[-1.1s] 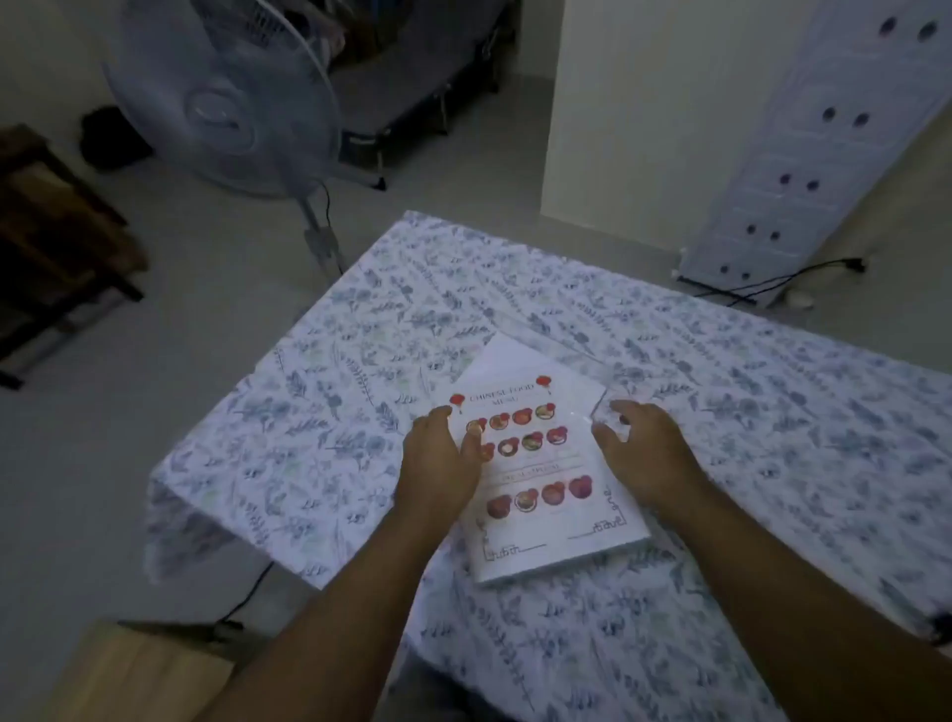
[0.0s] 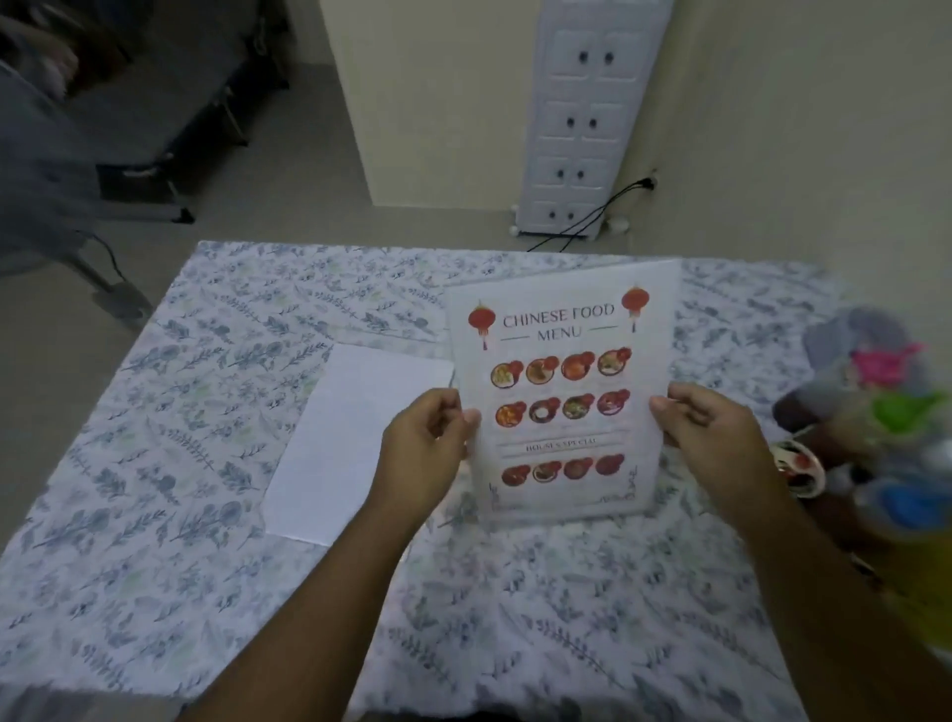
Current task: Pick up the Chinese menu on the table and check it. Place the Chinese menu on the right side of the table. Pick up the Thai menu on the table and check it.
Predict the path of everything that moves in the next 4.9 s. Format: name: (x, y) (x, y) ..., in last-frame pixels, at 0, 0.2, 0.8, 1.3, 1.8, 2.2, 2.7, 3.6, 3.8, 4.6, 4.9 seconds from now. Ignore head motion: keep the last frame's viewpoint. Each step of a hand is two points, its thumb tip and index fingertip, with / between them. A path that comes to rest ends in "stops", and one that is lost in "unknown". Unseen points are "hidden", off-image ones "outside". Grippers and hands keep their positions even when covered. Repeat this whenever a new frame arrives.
Chinese food menu in clear stand: (564, 396) (617, 374) (621, 396) (625, 399) (636, 404) stops
Thai food menu in clear stand: (351, 444) (351, 444) (351, 444) (351, 444) (351, 444) (372, 444) (360, 436) (304, 390) (306, 391) (300, 400) (300, 400)
left hand: (472, 408)/(480, 410) (526, 378)/(542, 370) (540, 403)/(551, 393) (541, 405)/(549, 397) (379, 464)/(363, 424) (305, 472)/(281, 444) (277, 448)/(284, 435) (187, 370)/(202, 363) (194, 373)/(210, 364) (254, 472)/(240, 428) (396, 507)/(373, 438)
right hand: (661, 400)/(653, 393) (714, 392)/(708, 377) (717, 417)/(714, 401) (712, 431)/(724, 405) (456, 491)/(474, 441) (398, 496)/(436, 472) (414, 449)/(411, 435) (389, 383)/(384, 387) (385, 390)/(378, 392) (419, 478)/(440, 422) (509, 519)/(544, 450)

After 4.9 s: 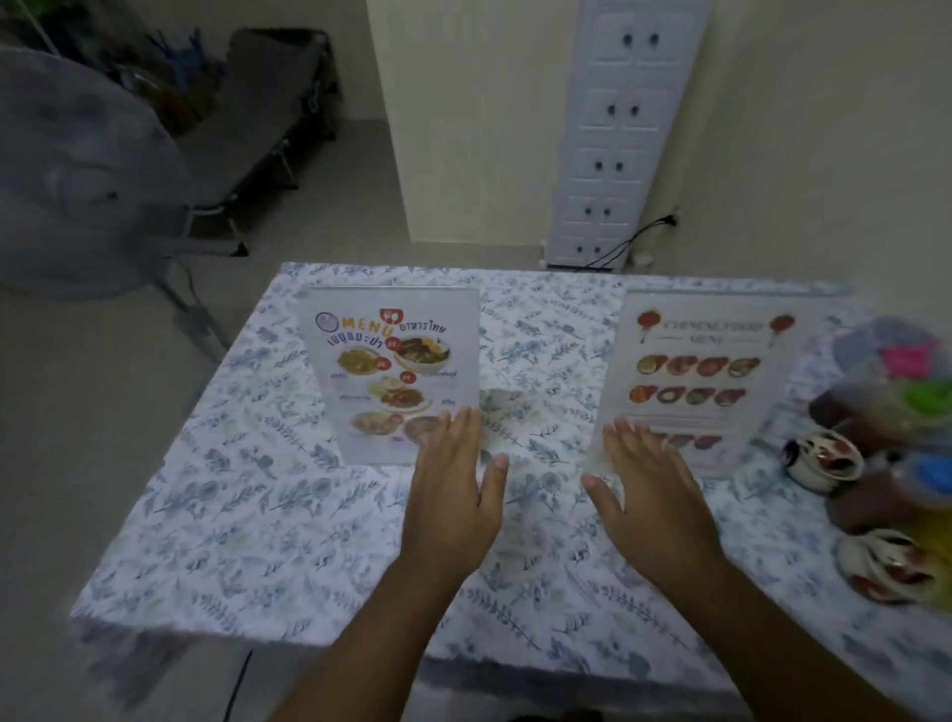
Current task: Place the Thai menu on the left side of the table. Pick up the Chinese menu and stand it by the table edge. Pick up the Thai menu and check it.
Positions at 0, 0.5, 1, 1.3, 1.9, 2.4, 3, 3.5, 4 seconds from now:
Chinese food menu in clear stand: (692, 383) (688, 385) (704, 282) (773, 215) (799, 244) (802, 240) (802, 240) hidden hidden
Thai food menu in clear stand: (399, 380) (399, 380) (399, 380) (399, 380) (399, 380) (399, 380) (399, 380) (401, 385) (367, 328)
left hand: (498, 454)/(471, 404) (620, 401)/(597, 363) (652, 257)/(674, 263) (732, 191)/(744, 201) (750, 226)/(762, 230) (759, 225)/(733, 218) (540, 420)/(509, 372) (327, 398)/(314, 388) (285, 311)/(297, 308)
right hand: (588, 472)/(612, 419) (738, 414)/(763, 397) (804, 244)/(789, 259) (874, 187)/(858, 200) (882, 228)/(867, 237) (854, 235)/(854, 240) (577, 409)/(598, 361) (477, 395)/(494, 367) (422, 321)/(418, 328)

